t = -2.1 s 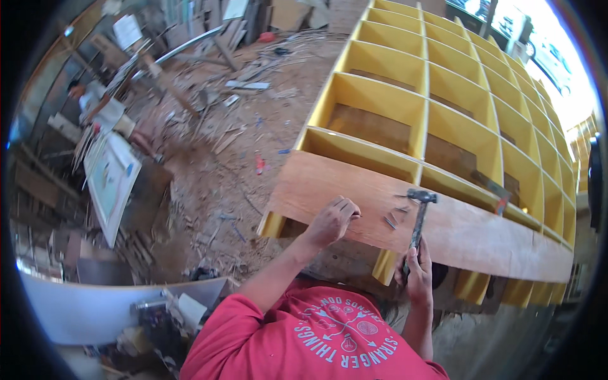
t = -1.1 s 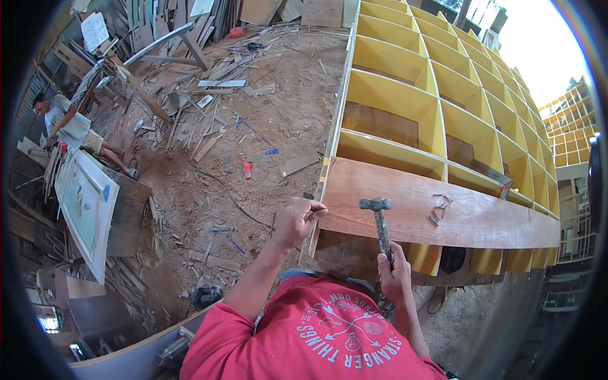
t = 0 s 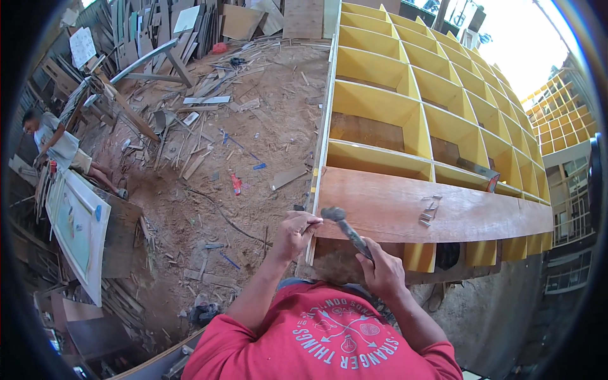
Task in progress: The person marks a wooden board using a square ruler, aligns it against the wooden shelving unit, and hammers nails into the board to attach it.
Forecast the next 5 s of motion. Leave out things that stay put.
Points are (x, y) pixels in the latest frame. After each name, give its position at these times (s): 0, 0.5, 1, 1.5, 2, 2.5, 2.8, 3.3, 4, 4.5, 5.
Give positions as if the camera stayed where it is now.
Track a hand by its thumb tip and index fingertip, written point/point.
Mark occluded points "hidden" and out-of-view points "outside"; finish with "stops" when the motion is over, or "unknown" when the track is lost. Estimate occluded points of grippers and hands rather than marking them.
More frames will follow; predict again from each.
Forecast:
ball-peen hammer: (353, 236) (390, 236) (468, 262) (470, 251) (462, 250) (461, 242) (458, 242) (461, 245) (467, 247) (463, 242) (461, 226)
left hand: (319, 226)/(317, 221) (325, 227)/(321, 222) (416, 226)/(422, 222) (432, 227)/(431, 224) (434, 230)/(432, 224) (431, 231)/(428, 227) (431, 233)/(428, 228) (433, 232)/(430, 228) (431, 197)/(431, 191) (430, 187)/(429, 185) (431, 190)/(428, 188)
right hand: (359, 257)/(366, 240) (390, 258)/(399, 243) (460, 279)/(460, 273) (467, 266)/(467, 260) (460, 266)/(461, 259) (463, 259)/(469, 245) (462, 261)/(467, 247) (462, 262)/(468, 248) (466, 265)/(468, 258) (462, 260)/(464, 254) (462, 243)/(465, 234)

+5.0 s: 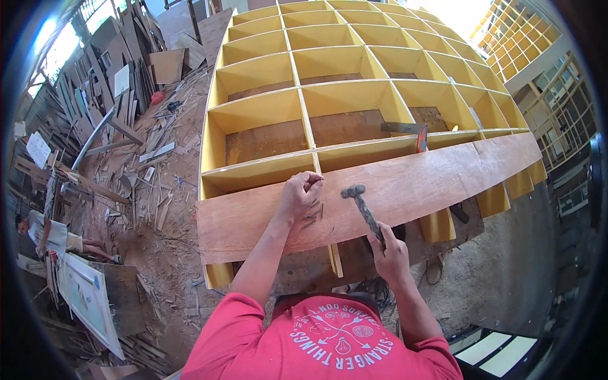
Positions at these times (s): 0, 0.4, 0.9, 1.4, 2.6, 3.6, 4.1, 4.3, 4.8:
ball-peen hammer: (367, 215) (347, 190) (349, 190) (360, 189) (422, 230) (410, 239) (406, 232) (414, 232) (447, 209)
bunch of nails: (313, 215) (313, 215) (313, 215) (313, 215) (287, 214) (325, 218) (327, 217) (375, 232) (444, 238)
left hand: (321, 183)/(319, 180) (320, 185)/(319, 182) (320, 185)/(320, 184) (319, 186)/(317, 181) (257, 201)/(267, 199) (330, 209)/(324, 209) (314, 194)/(317, 200) (362, 214)/(365, 220) (429, 236)/(429, 238)
right hand: (372, 236)/(377, 222) (358, 212)/(361, 194) (359, 211)/(364, 196) (367, 216)/(371, 204) (423, 249)/(423, 242) (408, 258)/(411, 251) (402, 254)/(404, 247) (404, 253)/(407, 245) (439, 231)/(436, 232)

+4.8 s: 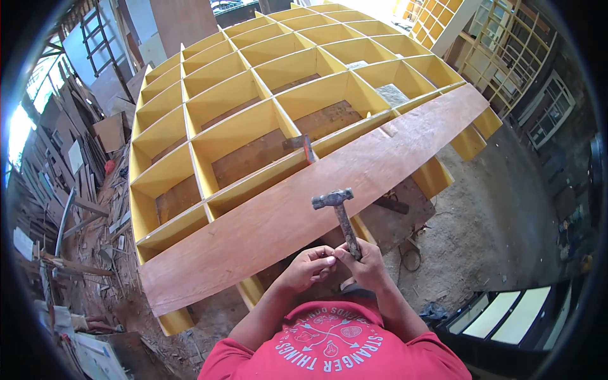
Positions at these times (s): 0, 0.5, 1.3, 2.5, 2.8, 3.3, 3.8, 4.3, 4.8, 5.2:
ball-peen hammer: (345, 222) (367, 187) (374, 169) (348, 168) (348, 170) (357, 157) (372, 177) (370, 180) (370, 165) (360, 173)
bunch of nails: (320, 268) (319, 230) (317, 177) hidden hidden hidden (364, 203) (368, 212) hidden hidden
small nail: hidden (361, 217) (319, 172) (318, 173) (319, 173) (320, 168) stops
small nail: hidden hidden hidden hidden hidden hidden hidden hidden (370, 206) (343, 197)
left hand: (331, 256)/(335, 258) (361, 216)/(361, 217) (321, 171)/(318, 174) (322, 174)/(320, 175) (322, 174)/(320, 175) (320, 172)/(319, 171) (368, 207)/(367, 196) (372, 217)/(367, 200) (366, 210)/(369, 210) (346, 203)/(343, 203)
right hand: (339, 250)/(339, 250) (376, 211)/(377, 206) (391, 187)/(385, 177) (374, 183)/(362, 163) (373, 186)/(362, 166) (376, 178)/(370, 159) (375, 207)/(372, 201) (374, 209)/(375, 211) (374, 195)/(376, 198) (371, 195)/(371, 192)

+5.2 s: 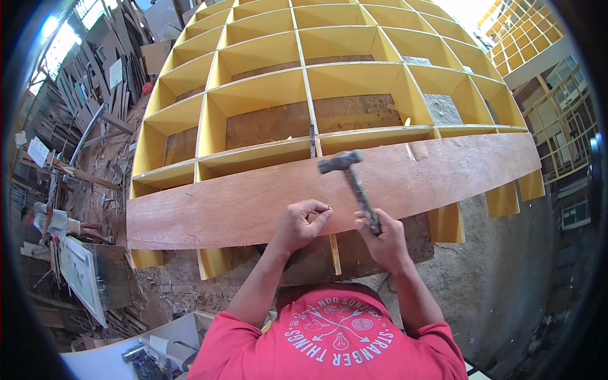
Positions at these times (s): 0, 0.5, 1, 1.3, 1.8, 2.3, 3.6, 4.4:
ball-peen hammer: (358, 191) (391, 204) (363, 228) (363, 229) (372, 228) (364, 233) (418, 233) (483, 176)
left hand: (331, 216)/(330, 214) (330, 219)/(329, 217) (327, 224)/(328, 221) (325, 224)/(327, 221) (326, 223)/(327, 221) (325, 225)/(326, 221) (381, 262)/(393, 255) (434, 147)/(434, 143)
right hand: (358, 222)/(362, 217) (383, 233)/(386, 231) (380, 252)/(386, 239) (378, 254)/(386, 245) (382, 254)/(391, 245) (379, 254)/(389, 245) (391, 267)/(391, 267) (475, 197)/(472, 196)

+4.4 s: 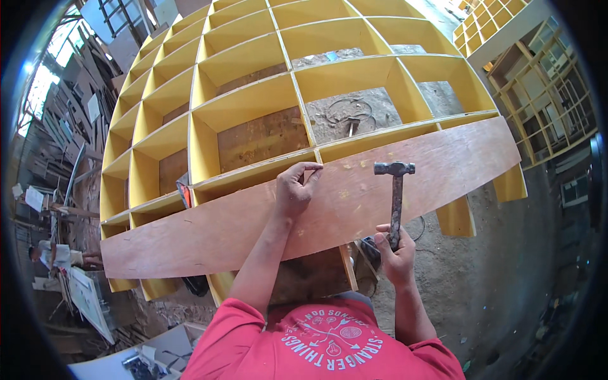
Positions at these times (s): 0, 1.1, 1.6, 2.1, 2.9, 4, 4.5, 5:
ball-peen hammer: (397, 201) (356, 181) (359, 177) (372, 183) (355, 211) (371, 203) (383, 211) (384, 231)
left hand: (318, 173)/(319, 169) (323, 179)/(319, 159) (324, 179)/(319, 160) (325, 181)/(320, 160) (323, 211)/(351, 206) (335, 227)/(335, 225) stops
right hand: (377, 234)/(380, 229) (377, 204)/(379, 184) (380, 206)/(381, 182) (378, 211)/(382, 188) (347, 249)/(349, 237) (364, 240)/(368, 229) (375, 245)/(380, 235) (396, 256)/(398, 242)

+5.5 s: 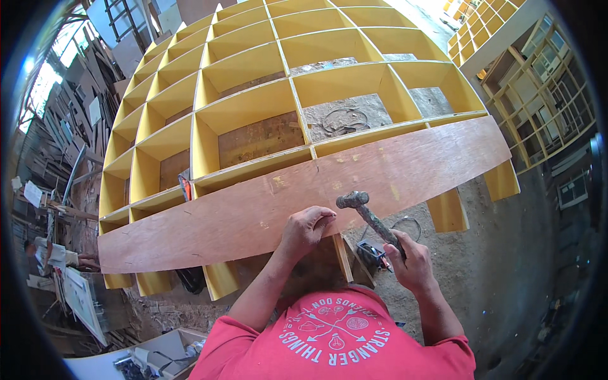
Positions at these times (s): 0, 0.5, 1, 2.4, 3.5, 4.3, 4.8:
ball-peen hammer: (376, 222) (370, 228) (374, 233) (444, 191) (270, 250) (338, 261) (335, 236)
long curved plywood board: (211, 231) (211, 231) (211, 231) (207, 228) (222, 233) (219, 248) (219, 248)
left hand: (330, 218)/(331, 214) (332, 220)/(332, 216) (334, 219)/(333, 215) (180, 254)/(183, 249) (114, 260)/(119, 264) (259, 264)/(263, 281) (288, 253)/(306, 253)
right hand: (386, 247)/(390, 233) (384, 250)/(390, 234) (389, 254)/(396, 238) (422, 185)/(423, 194) (244, 277)/(256, 286) (298, 296)/(315, 299) (320, 280)/(337, 275)

